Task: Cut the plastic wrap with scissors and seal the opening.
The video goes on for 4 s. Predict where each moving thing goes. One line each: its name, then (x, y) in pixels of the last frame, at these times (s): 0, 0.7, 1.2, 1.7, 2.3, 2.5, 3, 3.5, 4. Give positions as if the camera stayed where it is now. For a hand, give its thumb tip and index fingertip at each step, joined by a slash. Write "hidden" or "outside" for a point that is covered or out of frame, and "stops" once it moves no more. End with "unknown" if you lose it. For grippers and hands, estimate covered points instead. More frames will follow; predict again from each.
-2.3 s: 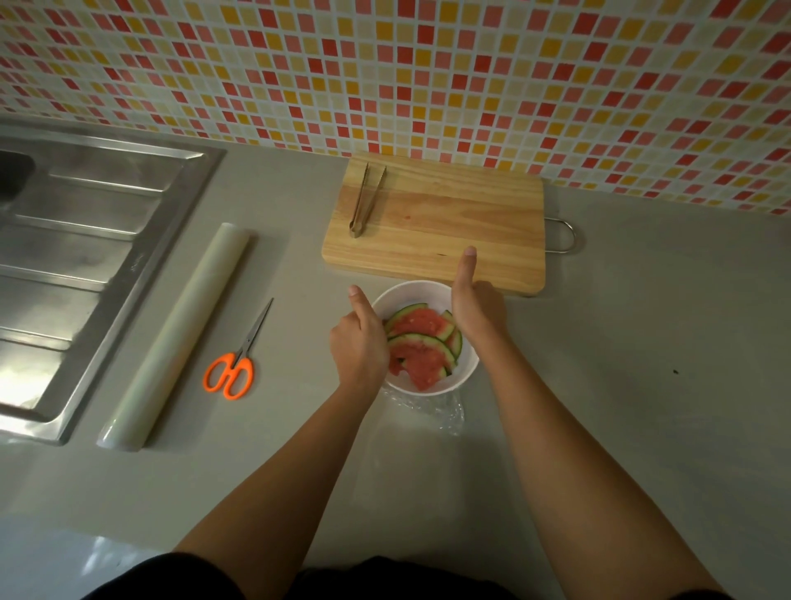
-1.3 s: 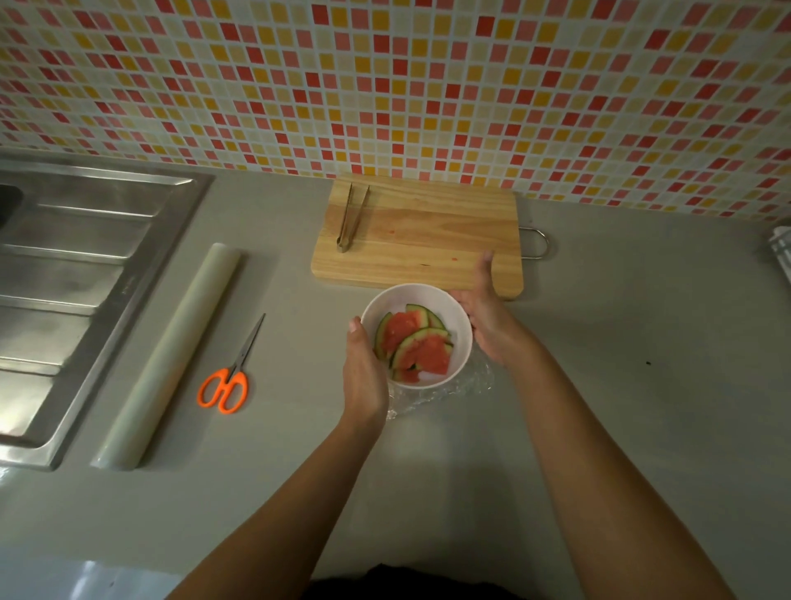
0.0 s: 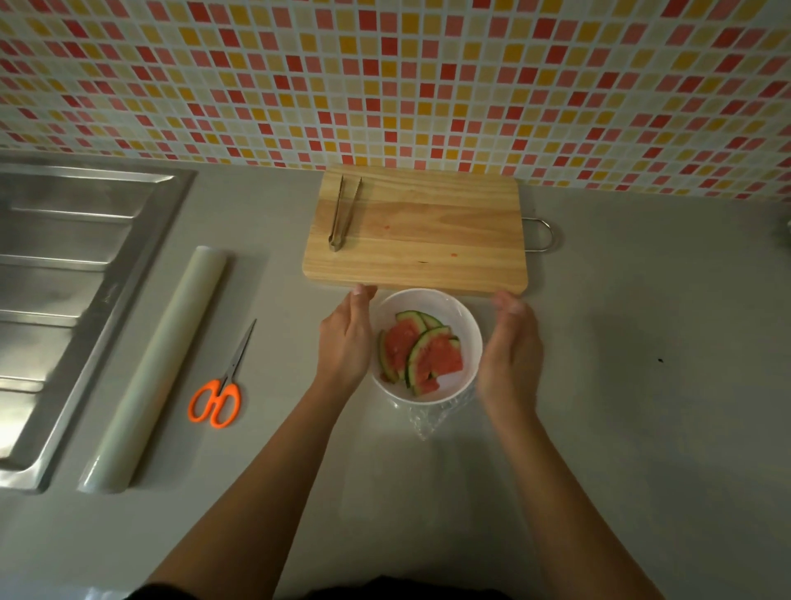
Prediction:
left hand: (355, 284)/(376, 284) (373, 280)/(404, 291) (370, 287)/(409, 296) (385, 303)/(404, 301) (387, 302)/(406, 308) (387, 301)/(407, 308) (385, 299)/(406, 306) (390, 288)/(416, 286) (389, 285)/(413, 316)
right hand: (517, 302)/(498, 289) (466, 274)/(436, 290) (424, 290)/(433, 304) (422, 286)/(429, 299) (422, 284)/(429, 297) (417, 280)/(427, 297) (418, 288)/(431, 297) (418, 293)/(429, 299) (434, 300)/(437, 301)

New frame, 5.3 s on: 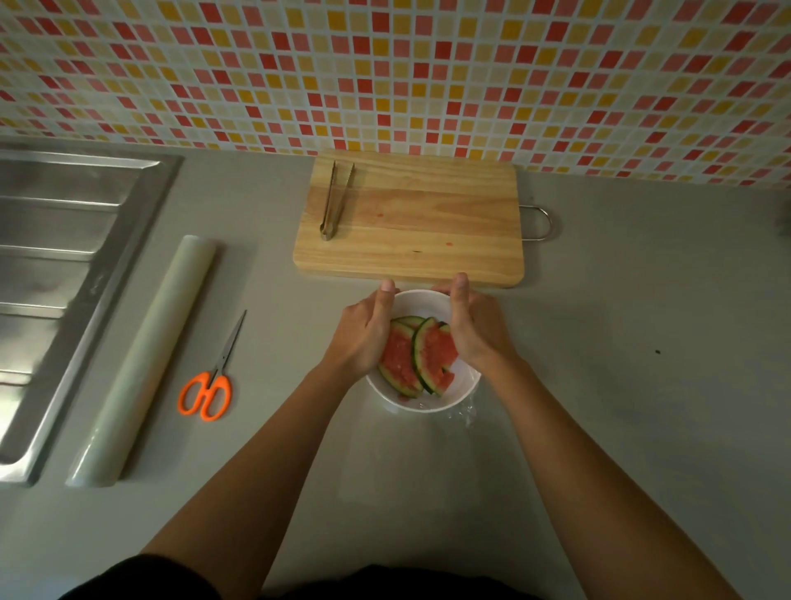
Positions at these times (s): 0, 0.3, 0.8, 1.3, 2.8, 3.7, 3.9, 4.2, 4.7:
white bowl of watermelon slices with plastic wrap: (423, 350) (421, 352) (443, 362) (442, 366) (445, 361) (440, 350) (440, 349) (440, 350) (442, 358)
left hand: (378, 276)/(406, 289) (383, 282)/(413, 284) (377, 288)/(404, 292) (398, 291)/(433, 298) (388, 307)/(420, 336) (393, 298)/(387, 334) (376, 279)/(387, 291) (406, 276)/(430, 280) (372, 307)/(396, 323)
right hand: (473, 268)/(440, 278) (481, 292)/(441, 287) (522, 273)/(474, 262) (506, 314)/(463, 297) (492, 270)/(446, 302) (494, 254)/(438, 288) (561, 267)/(504, 262) (537, 306)/(481, 296) (551, 282)/(518, 274)

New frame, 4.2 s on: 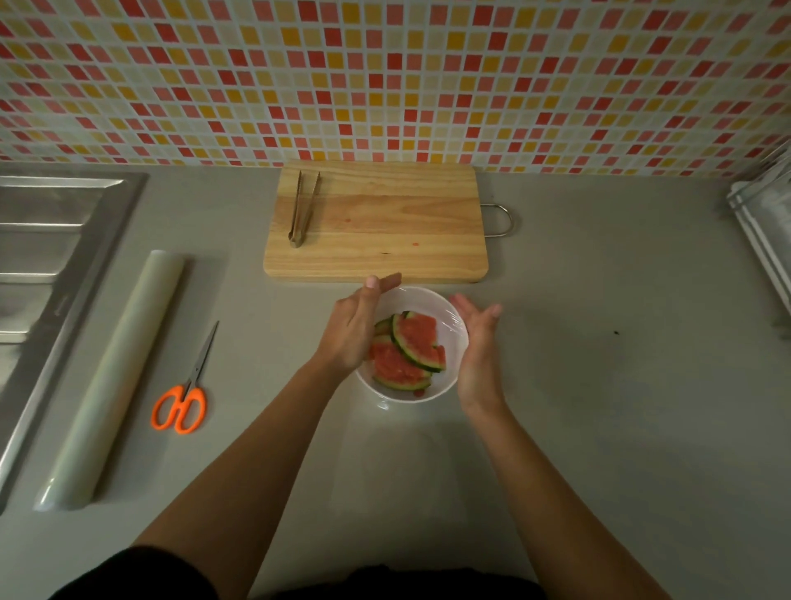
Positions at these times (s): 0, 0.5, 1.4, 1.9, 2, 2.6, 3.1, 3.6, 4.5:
left hand: (372, 274)/(397, 278) (340, 306)/(367, 321) (373, 272)/(407, 297) (354, 288)/(390, 293) (345, 289)/(374, 287) (344, 298)/(384, 298) (341, 311)/(371, 303) (337, 297)/(375, 296) (314, 320)/(353, 311)
right hand: (496, 293)/(447, 290) (505, 269)/(479, 266) (465, 288)/(437, 306) (486, 327)/(447, 323) (495, 314)/(464, 301) (474, 276)/(416, 293) (473, 279)/(447, 298) (443, 277)/(431, 340) (391, 403)/(446, 321)

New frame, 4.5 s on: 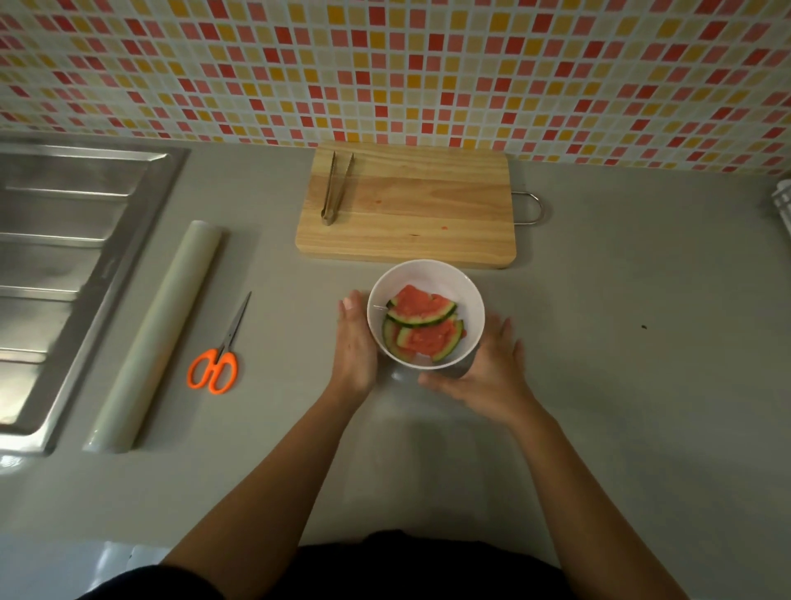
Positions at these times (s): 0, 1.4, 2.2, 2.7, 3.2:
white bowl of watermelon slices with plastic wrap: (425, 314) (421, 311) (401, 289) stops
left hand: (345, 292)/(381, 288) (362, 250)/(394, 268) (326, 265)/(358, 275) (326, 303)/(364, 319) (317, 288)/(350, 305)
right hand: (415, 377)/(472, 303) (480, 261)/(447, 298) (401, 341)/(434, 283) (397, 340)/(443, 274) (413, 349)/(462, 281)

